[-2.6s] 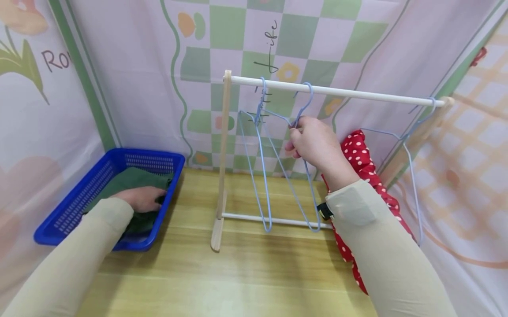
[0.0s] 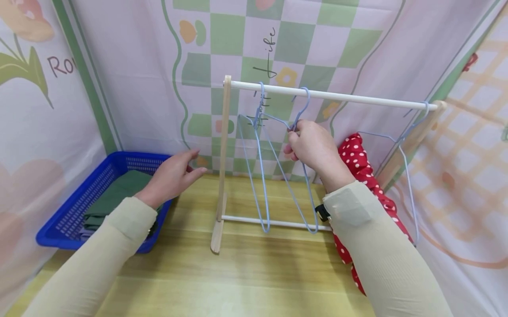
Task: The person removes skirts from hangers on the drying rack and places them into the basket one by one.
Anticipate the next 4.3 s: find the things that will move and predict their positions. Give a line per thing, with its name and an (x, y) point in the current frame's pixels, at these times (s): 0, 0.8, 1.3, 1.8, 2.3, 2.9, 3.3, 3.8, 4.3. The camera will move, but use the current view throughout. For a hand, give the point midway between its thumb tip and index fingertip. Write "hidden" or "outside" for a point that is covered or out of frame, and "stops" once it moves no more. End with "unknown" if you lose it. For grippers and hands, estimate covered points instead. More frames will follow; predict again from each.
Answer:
left hand: (214, 160) (235, 151) (241, 161) stops
right hand: (300, 135) (300, 136) (300, 136) (300, 136) (299, 136) (299, 133) (308, 128) (331, 123) (376, 120)

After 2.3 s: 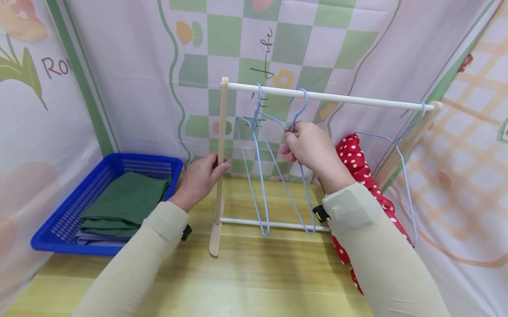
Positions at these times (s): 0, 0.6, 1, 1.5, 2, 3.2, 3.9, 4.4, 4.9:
red polka-dot skirt: (357, 174) (357, 174) (357, 174) (357, 174) (357, 174) (357, 174) (368, 217) (368, 219) (358, 214)
light blue wire hanger: (395, 172) (395, 172) (395, 172) (395, 172) hidden (392, 173) (392, 175) (393, 176) (384, 175)
right hand: (297, 137) (297, 134) (305, 129) (328, 124) (373, 121) (412, 150) (411, 155) (409, 156) (401, 159)

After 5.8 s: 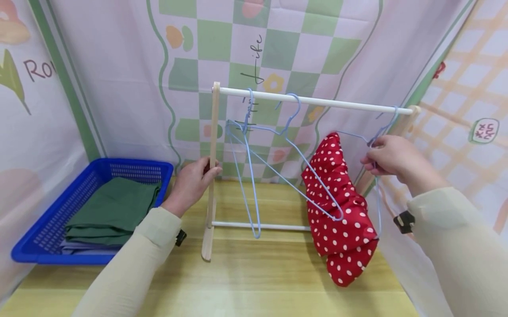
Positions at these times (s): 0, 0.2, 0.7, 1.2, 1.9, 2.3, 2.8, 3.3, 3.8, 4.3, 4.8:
red polka-dot skirt: (340, 211) (337, 211) (333, 212) (325, 211) (320, 212) (317, 213) (314, 213) (310, 214) (305, 215) (296, 215) (288, 214)
light blue wire hanger: (363, 173) (361, 172) (355, 173) (346, 173) (338, 173) (333, 172) (329, 173) (325, 174) (319, 174) (310, 173) (302, 172)
right hand: (378, 150) (376, 150) (367, 149) (358, 150) (348, 150) (344, 150) (339, 150) (334, 148) (327, 148) (318, 146) (311, 147)

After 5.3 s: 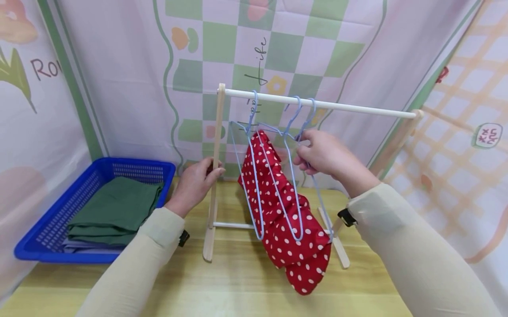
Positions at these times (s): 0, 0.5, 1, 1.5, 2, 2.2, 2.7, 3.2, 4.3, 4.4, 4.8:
red polka-dot skirt: (284, 214) (280, 213) (278, 213) (278, 213) (278, 213) (278, 213) (278, 213) (277, 211) (271, 212) stops
left hand: (233, 168) (234, 168) (234, 167) (233, 165) (223, 176) (234, 189) (251, 206) (261, 209) (248, 199) stops
right hand: (307, 146) (302, 147) (300, 146) (300, 146) (300, 146) (299, 145) stops

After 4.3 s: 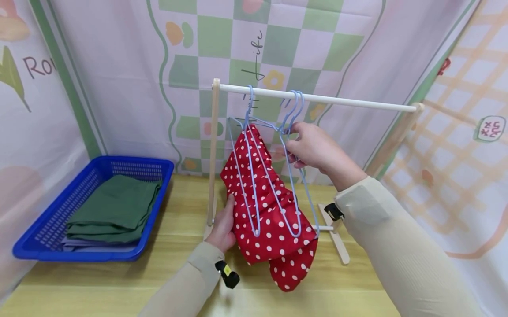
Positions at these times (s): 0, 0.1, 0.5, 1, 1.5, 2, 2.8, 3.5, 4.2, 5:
red polka-dot skirt: (268, 210) (268, 210) (268, 212) (266, 216) (266, 220) (269, 225) (277, 231) (283, 233) (274, 232) (265, 230)
left hand: (247, 196) (246, 195) (244, 199) (242, 204) (242, 209) (245, 216) (254, 222) (260, 229) (243, 226) (225, 219)

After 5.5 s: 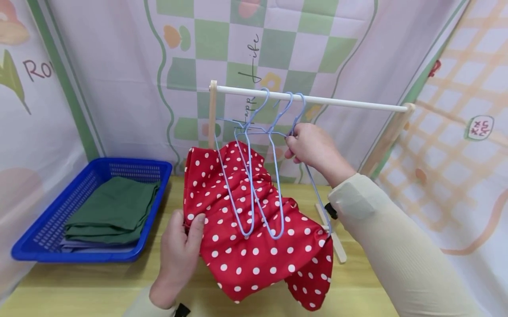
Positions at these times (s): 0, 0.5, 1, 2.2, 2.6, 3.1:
red polka-dot skirt: (254, 225) (243, 220) (236, 218) (231, 224) (186, 239) (158, 230)
left hand: (212, 217) (198, 219) (189, 218) (151, 209) (134, 196) (127, 169)

